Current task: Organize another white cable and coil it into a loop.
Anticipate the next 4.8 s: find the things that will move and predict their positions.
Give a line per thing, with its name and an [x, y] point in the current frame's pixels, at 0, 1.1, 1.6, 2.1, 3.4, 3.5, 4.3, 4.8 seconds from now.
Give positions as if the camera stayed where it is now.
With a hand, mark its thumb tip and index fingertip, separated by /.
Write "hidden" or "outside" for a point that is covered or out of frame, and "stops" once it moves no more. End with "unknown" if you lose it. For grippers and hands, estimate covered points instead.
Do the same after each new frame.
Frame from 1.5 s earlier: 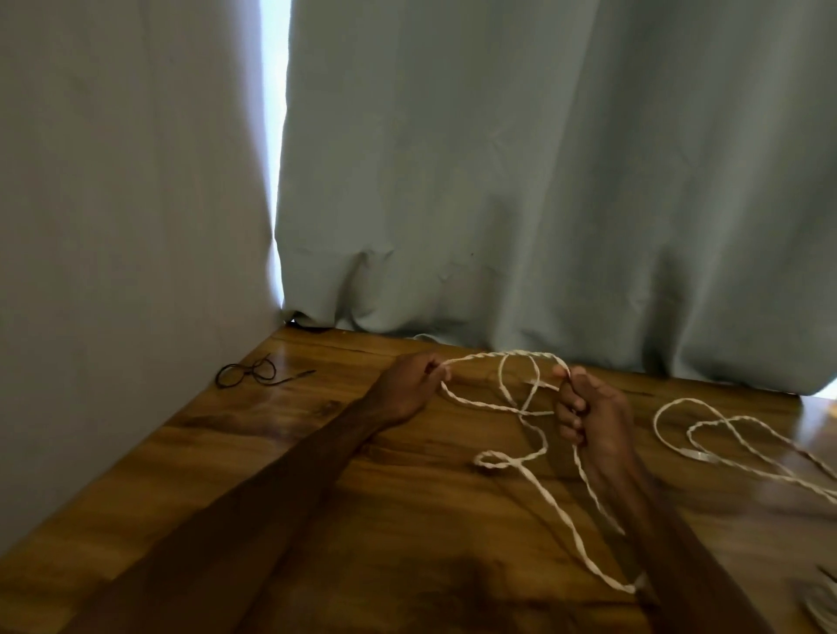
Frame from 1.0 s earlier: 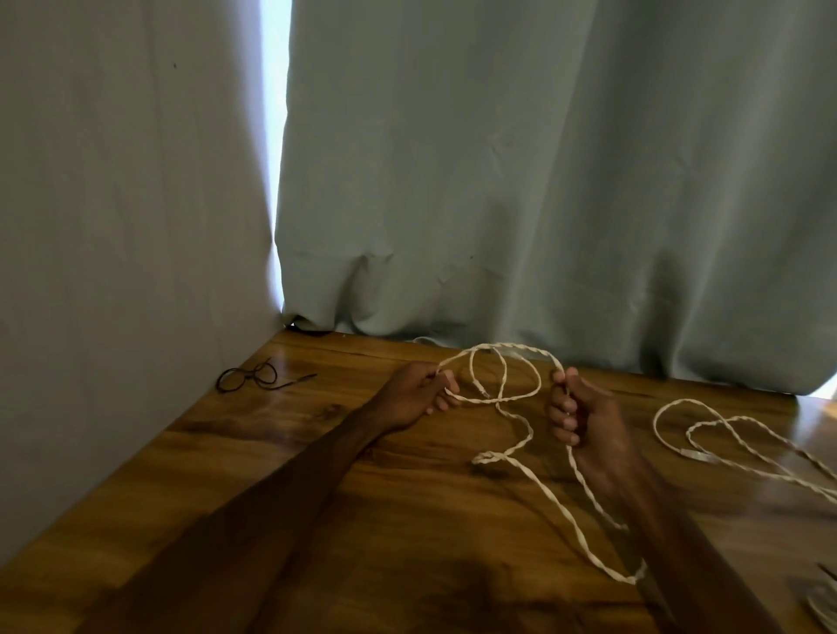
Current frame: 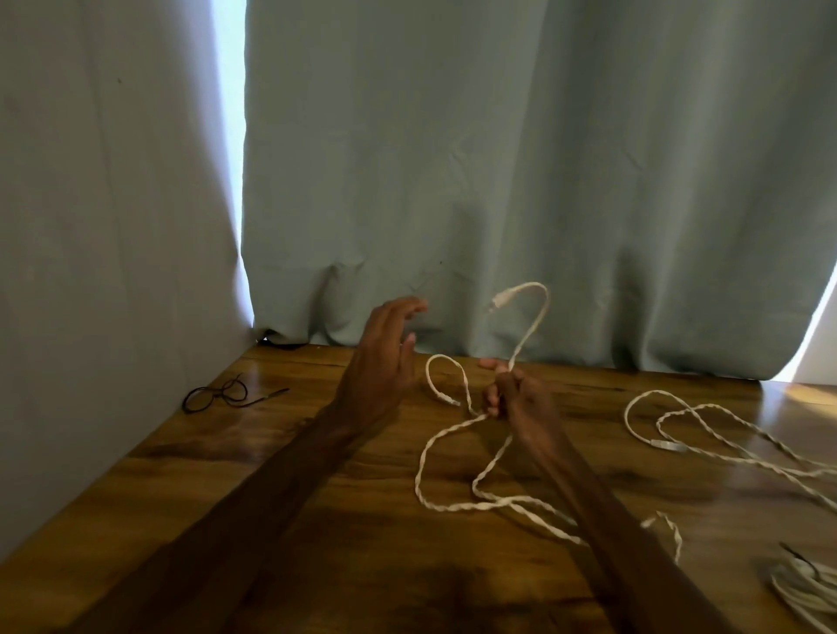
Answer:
white twisted cable: [487, 438] [430, 440] [425, 452] [417, 457] [475, 452] [466, 470] [418, 391] [439, 391]
left hand: [412, 334]/[420, 303] [415, 323]/[419, 339] [387, 363]/[401, 331] [348, 343]/[343, 324] [428, 346]/[436, 369] [424, 354]/[450, 358] [379, 376]/[386, 358] [426, 343]/[430, 381]
right hand: [504, 368]/[482, 365] [423, 349]/[409, 361] [384, 390]/[377, 410] [377, 404]/[364, 431] [435, 352]/[423, 367] [419, 372]/[404, 388] [415, 374]/[410, 391] [442, 343]/[432, 351]

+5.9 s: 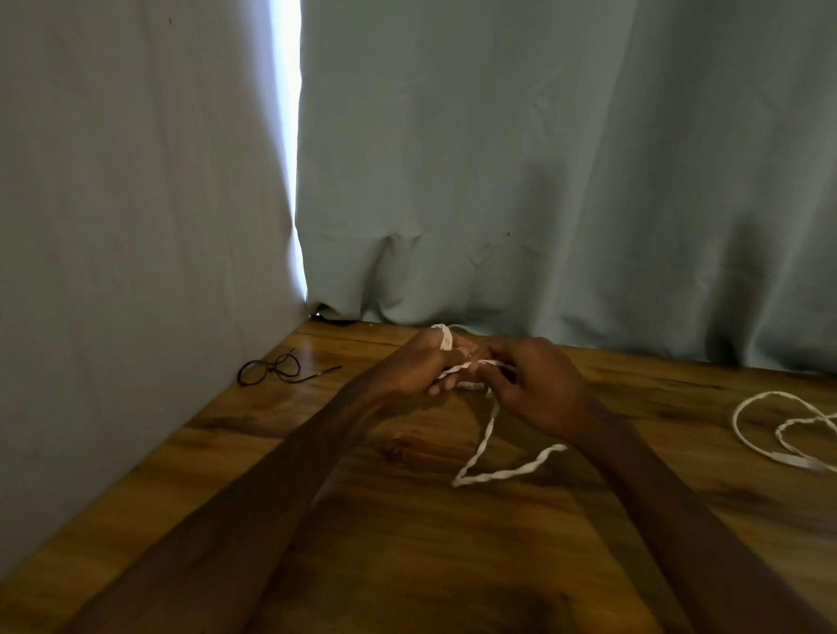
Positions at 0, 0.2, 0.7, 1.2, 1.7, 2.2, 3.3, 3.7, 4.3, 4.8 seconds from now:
white twisted cable: [487, 386] [493, 394] [505, 382] [524, 387] [494, 340] [491, 346] [485, 370] [465, 374] [441, 366] [428, 366]
left hand: [465, 350]/[472, 364] [492, 366]/[471, 383] [460, 334]/[447, 346] [471, 352]/[467, 377] [460, 323]/[466, 342] [482, 346]/[493, 377] [483, 316]/[525, 324] [479, 308]/[521, 312] [450, 331]/[458, 321] [430, 322]/[439, 319]
right hand: [474, 365]/[478, 371] [486, 372]/[493, 374] [566, 330]/[550, 343] [581, 369]/[584, 342] [501, 356]/[495, 372] [517, 334]/[505, 338] [489, 374]/[482, 380] [495, 371]/[484, 386] [454, 390]/[449, 412] [437, 404]/[435, 437]

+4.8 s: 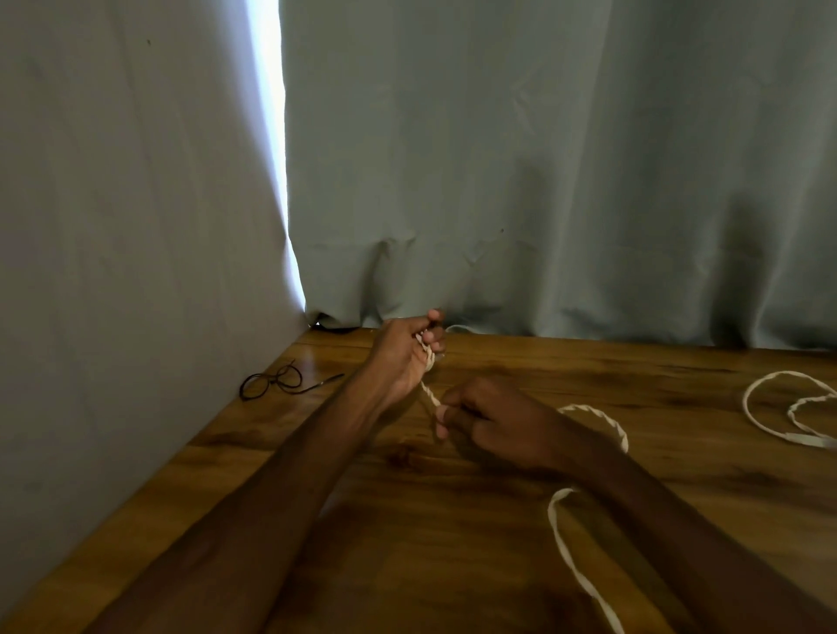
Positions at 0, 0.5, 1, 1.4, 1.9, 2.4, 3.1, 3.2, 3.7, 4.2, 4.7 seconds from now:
white twisted cable: [429, 369] [457, 372] [488, 359] [470, 356] [419, 374] [449, 364] [484, 365] [474, 365] [444, 359] [416, 360] [437, 374]
left hand: [429, 324]/[437, 320] [475, 367]/[474, 384] [508, 326]/[501, 374] [488, 319]/[517, 322] [425, 324]/[438, 328] [464, 354]/[474, 357] [513, 339]/[501, 359] [502, 325]/[511, 338] [444, 318]/[444, 334] [411, 323]/[415, 333] [447, 342]/[450, 350]
right hand: [440, 406]/[440, 439] [483, 364]/[483, 381] [521, 344]/[493, 321] [466, 396]/[472, 414] [441, 419]/[452, 439] [481, 356]/[487, 379] [507, 392]/[487, 375] [489, 403]/[483, 407] [465, 408]/[466, 434] [451, 399]/[455, 423] [464, 395]/[465, 406]

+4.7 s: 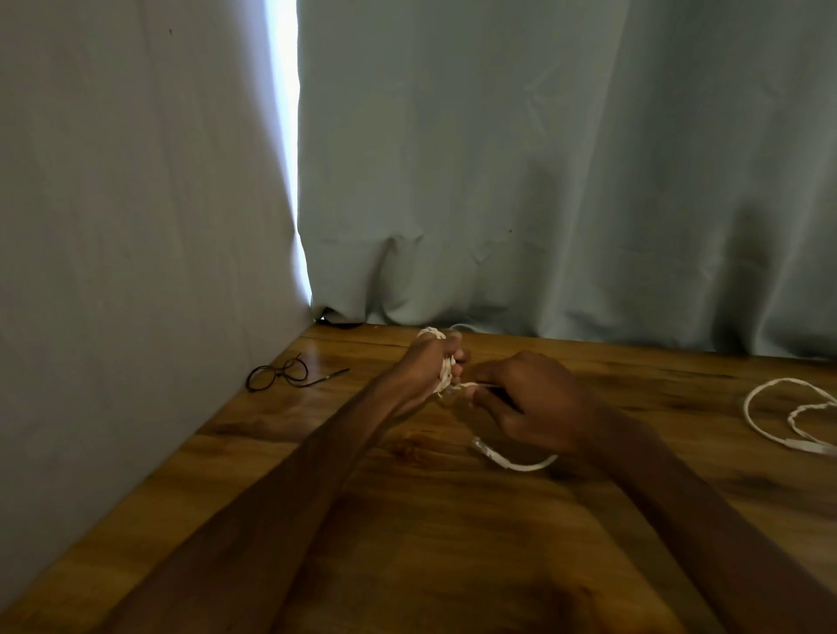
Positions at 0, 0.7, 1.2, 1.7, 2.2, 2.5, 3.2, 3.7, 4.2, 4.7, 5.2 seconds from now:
white twisted cable: [445, 371] [495, 367] [479, 365] [443, 362] [442, 367] [452, 373] [459, 374] [489, 365] [493, 370] [504, 388] [504, 386]
left hand: [454, 340]/[457, 348] [527, 356]/[517, 382] [494, 320]/[519, 335] [452, 325]/[448, 340] [447, 332]/[449, 345] [461, 343]/[463, 352] [470, 358]/[474, 363] [501, 329]/[507, 376] [513, 328]/[498, 368] [519, 327]/[512, 372] [516, 339]/[508, 377]
right hand: [472, 392]/[473, 403] [529, 345]/[503, 334] [484, 414]/[494, 430] [469, 410]/[484, 435] [455, 431]/[472, 448] [465, 404]/[453, 407] [476, 395]/[460, 401] [504, 350]/[495, 350] [515, 342]/[505, 348] [542, 323]/[525, 381] [542, 329]/[531, 375]

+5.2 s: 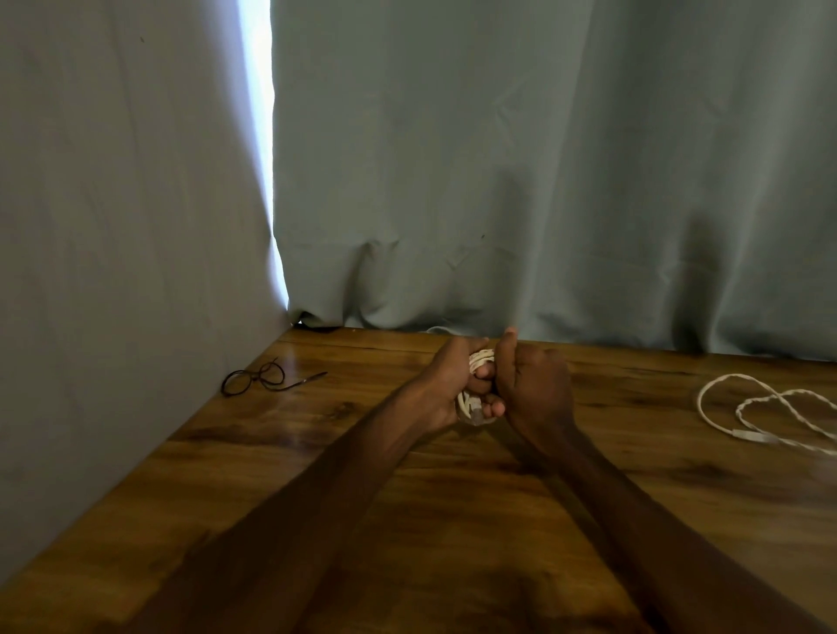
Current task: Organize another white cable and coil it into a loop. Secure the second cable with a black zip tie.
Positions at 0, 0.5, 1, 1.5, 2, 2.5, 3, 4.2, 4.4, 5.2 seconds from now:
white twisted cable: [475, 386] [478, 395] [485, 390] [477, 401] [505, 407] [432, 365] [270, 315] [400, 369] [419, 361] [435, 381]
black zip tie: [279, 380] [279, 380] [279, 380] [279, 380] [279, 380] [279, 380] [279, 380] [457, 412] [451, 406] [446, 420]
left hand: [486, 341]/[478, 377] [481, 359]/[483, 393] [478, 358]/[488, 390] [460, 350]/[483, 385] [524, 356]/[523, 388] [429, 329]/[426, 357] [256, 287]/[253, 311] [400, 335]/[396, 362] [419, 327]/[416, 355] [418, 340]/[427, 375]
right hand: [510, 330]/[501, 374] [507, 339]/[504, 382] [505, 343]/[502, 378] [493, 339]/[484, 389] [537, 335]/[519, 383] [480, 351]/[450, 375] [311, 390]/[309, 362] [480, 388]/[470, 372] [444, 415]/[435, 402] [430, 388]/[430, 426]

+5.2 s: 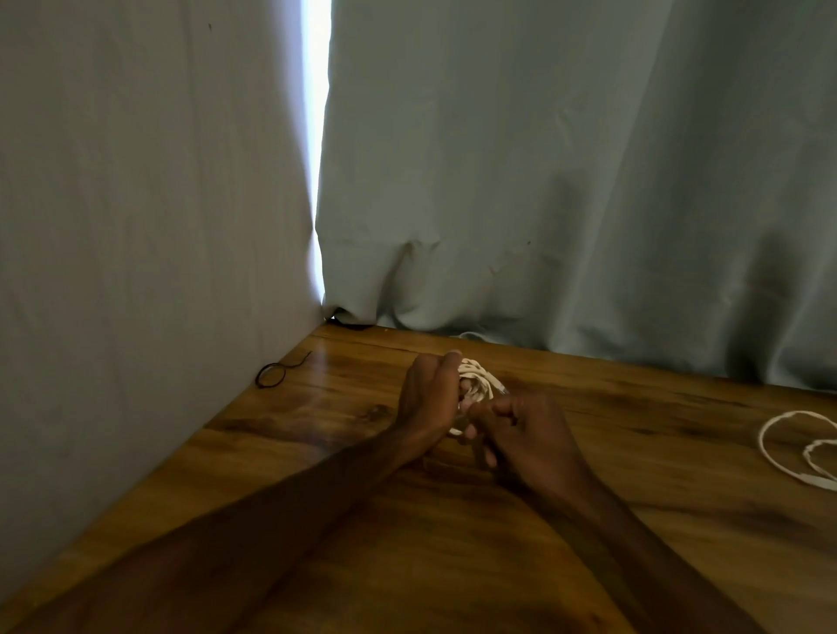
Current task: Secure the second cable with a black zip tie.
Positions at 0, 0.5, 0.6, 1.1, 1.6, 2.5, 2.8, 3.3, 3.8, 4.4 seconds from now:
white twisted cable: [475, 390] [482, 391] [488, 395] [469, 384] [479, 387] [495, 385] [488, 386] [479, 384] [433, 379] [494, 445]
black zip tie: [485, 432] [482, 442] [492, 442] [483, 425] [478, 419] [488, 418] [478, 418] [474, 413] [481, 391] [541, 368]
left hand: [461, 346]/[466, 382] [470, 349]/[473, 395] [477, 350]/[472, 400] [456, 329]/[451, 387] [466, 349]/[466, 366] [488, 355]/[491, 365] [482, 359]/[489, 378] [470, 353]/[484, 366] [428, 338]/[427, 361] [513, 387]/[527, 419]
right hand: [473, 397]/[469, 438] [476, 413]/[460, 425] [475, 410]/[465, 431] [479, 402]/[465, 438] [486, 403]/[469, 443] [491, 396]/[464, 415] [478, 399]/[451, 405] [481, 396]/[457, 419] [491, 390]/[467, 377] [563, 347]/[553, 349]

